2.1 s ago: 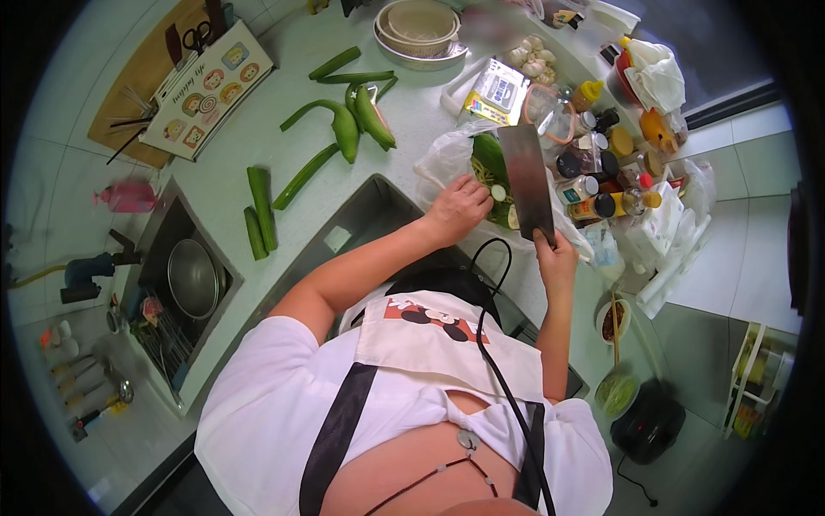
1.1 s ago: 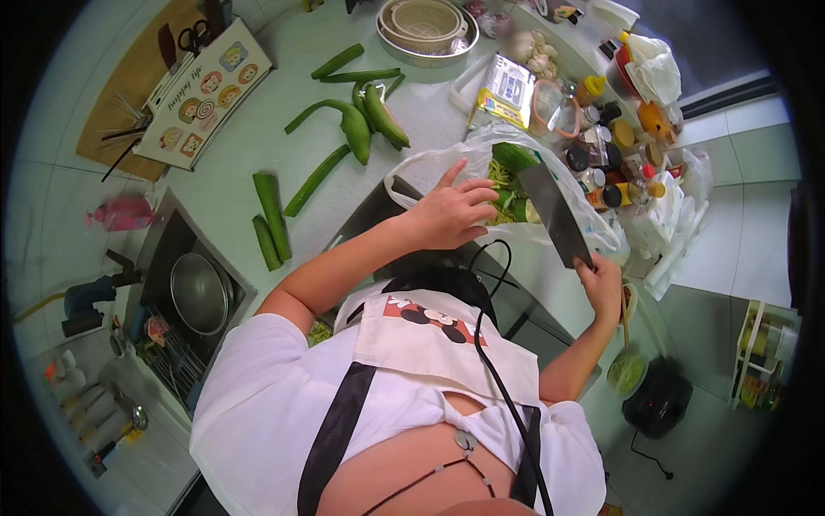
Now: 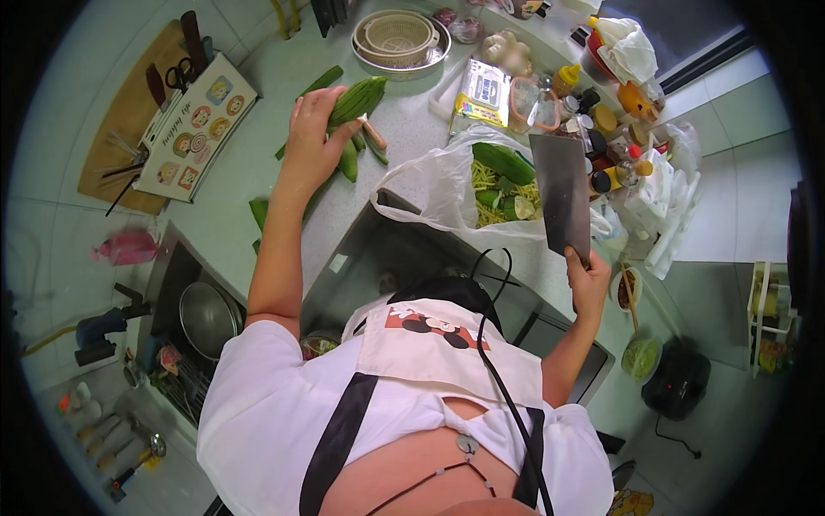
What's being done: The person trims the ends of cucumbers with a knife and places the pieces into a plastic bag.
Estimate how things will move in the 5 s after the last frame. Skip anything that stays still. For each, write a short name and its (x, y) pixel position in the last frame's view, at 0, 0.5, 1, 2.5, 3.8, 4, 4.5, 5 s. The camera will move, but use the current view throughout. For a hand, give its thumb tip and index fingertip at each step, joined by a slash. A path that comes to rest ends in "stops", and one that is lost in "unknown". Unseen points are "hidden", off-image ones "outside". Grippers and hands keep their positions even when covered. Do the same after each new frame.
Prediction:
steel cleaver: (562, 196) (551, 201) (509, 213) (552, 196) (513, 206) (511, 201) (514, 219) (509, 219)
short thick peeled gourd: (351, 104) (455, 201) (466, 228) (455, 160) (464, 202) (454, 194) (474, 180) (488, 175)
left hand: (354, 128)/(350, 91) (469, 170)/(483, 179) (484, 195)/(496, 216) (429, 136)/(446, 141) (463, 213)/(457, 184) (450, 207)/(442, 177) (478, 197)/(479, 167) (493, 187)/(491, 160)
right hand: (568, 250)/(568, 256) (562, 253)/(566, 244) (549, 256)/(555, 243) (560, 250)/(563, 241) (544, 251)/(546, 241) (544, 247)/(547, 237) (554, 231)/(550, 220) (559, 245)/(554, 231)

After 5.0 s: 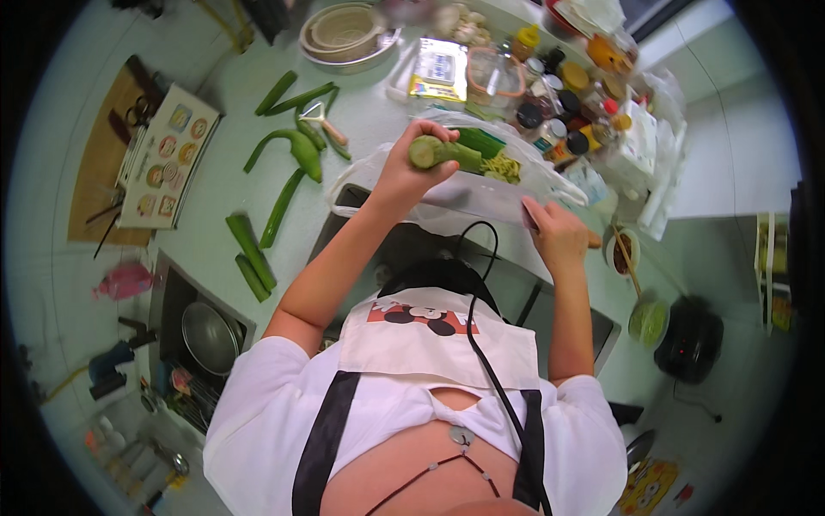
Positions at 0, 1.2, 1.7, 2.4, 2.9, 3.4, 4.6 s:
steel cleaver: (480, 197) (454, 183) (466, 184) (481, 187) (492, 195) (481, 191) (484, 190)
short thick peeled gourd: (446, 155) (304, 227) (281, 204) stops
long slender peeled gourd: (280, 206) (280, 206) (280, 206) (270, 205) (273, 198) (270, 187) (267, 202)
left hand: (449, 167)/(441, 139) (309, 226)/(310, 224) (312, 204)/(306, 195) (293, 158)/(295, 152) (297, 151)/(294, 144) (276, 172)/(277, 162) (302, 163)/(312, 145)
right hand: (537, 218)/(530, 204) (506, 213)/(504, 201) (515, 221)/(516, 208) (527, 225)/(529, 215) (534, 232)/(538, 223) (526, 226)/(529, 215) (528, 233)/(530, 217)

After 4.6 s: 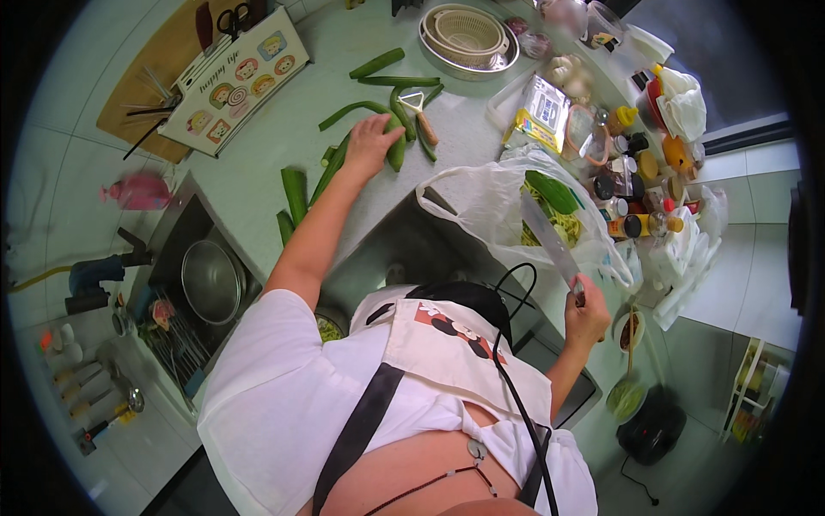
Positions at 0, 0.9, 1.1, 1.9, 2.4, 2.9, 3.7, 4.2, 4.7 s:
steel cleaver: (549, 239) (553, 227) (551, 230) (529, 229) (544, 261) (573, 227) (577, 229) (551, 220) (539, 215)
long-necked bulbous peeled gourd: (393, 129) (299, 57) (346, 96) (498, 250) (521, 252) (482, 155) (423, 141) (330, 171) (333, 163)
left hand: (379, 143)/(395, 130) (268, 57)/(285, 35) (311, 60)/(366, 62) (528, 250)/(518, 253) (541, 258)/(542, 249) (500, 128)/(494, 122) (435, 121)/(411, 106) (333, 154)/(309, 158) (397, 179)/(397, 161)
right hand: (573, 289)/(581, 277) (575, 284)/(582, 269) (574, 288)/(580, 272) (558, 284)/(566, 271) (558, 281)/(561, 272) (573, 275)/(577, 271) (571, 281)/(576, 275) (559, 273)/(565, 265) (551, 268)/(557, 260)

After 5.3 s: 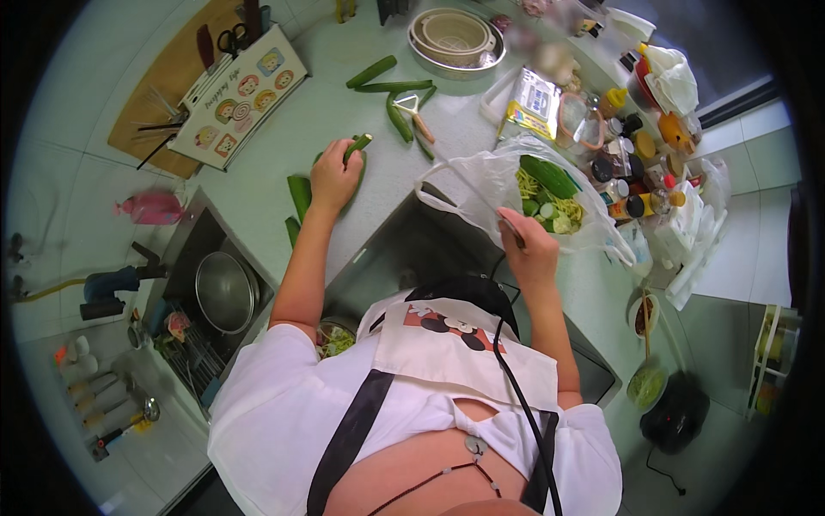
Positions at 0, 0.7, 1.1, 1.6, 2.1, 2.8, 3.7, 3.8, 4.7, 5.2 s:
steel cleaver: (467, 184) (460, 216) (535, 229) (566, 223) (532, 211) (529, 211) (532, 203) (531, 203) (534, 212) (541, 220)
long-necked bulbous peeled gourd: (333, 160) (404, 185) (509, 218) (510, 207) (340, 133) (326, 162) stops
small curved peeled gourd: (398, 117) (398, 117) (398, 117) (398, 117) (398, 117) (398, 119) (362, 102) (357, 108) (370, 142) (393, 128)
left hand: (356, 152)/(353, 145) (437, 193)/(432, 177) (526, 226)/(528, 214) (528, 206)/(533, 201) (359, 112)/(357, 98) (396, 132)/(400, 123) (346, 99)/(352, 96) (334, 103)/(343, 100) (353, 125)/(342, 109) (384, 119)/(381, 112)
right hand: (503, 227)/(506, 211) (511, 255)/(515, 236) (559, 283)/(568, 267) (575, 273)/(578, 266) (551, 257)/(556, 249) (548, 262)/(555, 253) (551, 256)/(558, 245) (551, 256)/(558, 246) (554, 267)/(562, 257) (557, 275)/(566, 266)

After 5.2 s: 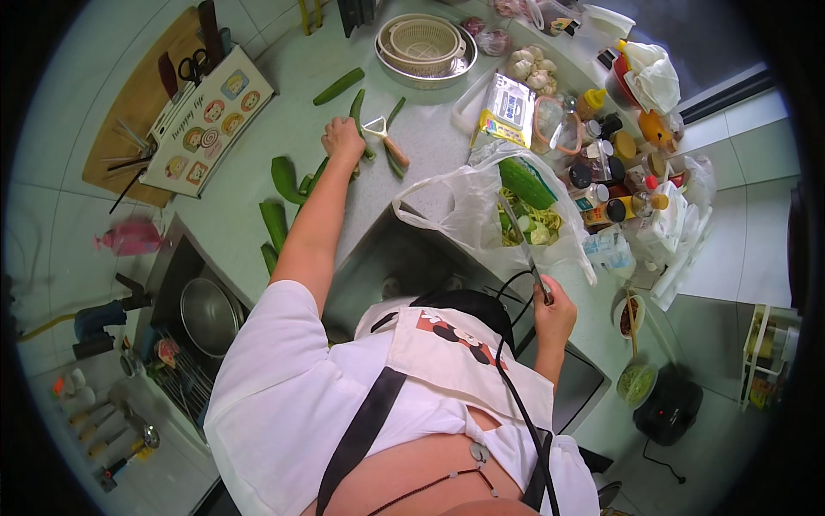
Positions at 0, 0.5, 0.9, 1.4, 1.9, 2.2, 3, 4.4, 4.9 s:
steel cleaver: (518, 232) (517, 229) (522, 231) (510, 252) (492, 237) (494, 237) (521, 236) (531, 222) (551, 232)
thin tapered peeled gourd: (357, 116) (355, 121) (325, 91) (455, 217) (503, 260) (502, 258) (504, 220) (522, 220) (520, 195)
left hand: (354, 134)/(350, 126) (360, 127)/(342, 127) (330, 102)/(318, 103) (423, 194)/(442, 182) (478, 235)/(478, 250) (481, 236)/(489, 246) (480, 218)/(477, 207) (488, 222)/(491, 201) (456, 168)/(462, 164)
right hand: (536, 288)/(545, 277) (537, 286)/(545, 275) (540, 282)/(547, 273) (543, 283)/(549, 273) (533, 284)/(538, 266) (532, 274)/(535, 262) (545, 288)/(551, 272) (553, 274)/(555, 263) (554, 277)/(560, 266)

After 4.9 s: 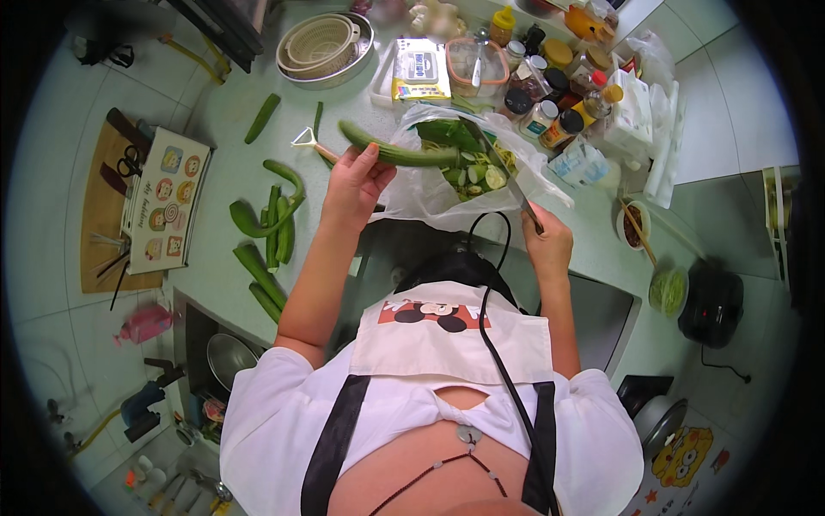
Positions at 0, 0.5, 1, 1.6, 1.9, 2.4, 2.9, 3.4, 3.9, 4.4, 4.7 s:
steel cleaver: (503, 170) (461, 189) (463, 183) (484, 176) (442, 184) (394, 191) (428, 193) (471, 209) (467, 208) (439, 230) (448, 208)
thin tapered peeled gourd: (397, 154) (391, 184) (418, 203) (341, 182) (262, 226) (248, 247) (259, 239) stops
short straight peeled gourd: (262, 117) (262, 117) (262, 117) (262, 117) (262, 117) (262, 117) (260, 120) (279, 116) (359, 177) (439, 187) (450, 178)
left hand: (370, 149)/(378, 142) (385, 186)/(390, 174) (406, 198)/(413, 195) (335, 183)/(336, 177) (268, 210)/(267, 214) (263, 223)/(237, 217) (264, 141)/(256, 131) (280, 131)/(273, 117) (364, 203)/(360, 162) (433, 220)/(431, 187) (442, 217)/(440, 187)
right hand: (524, 214)/(526, 201) (509, 226)/(509, 206) (507, 225)/(506, 210) (519, 220)/(520, 209) (491, 217)/(489, 205) (449, 219)/(447, 207) (474, 232)/(469, 215) (503, 260)/(506, 243) (513, 235)/(512, 221) (509, 230)/(505, 217) (506, 221)/(502, 206)

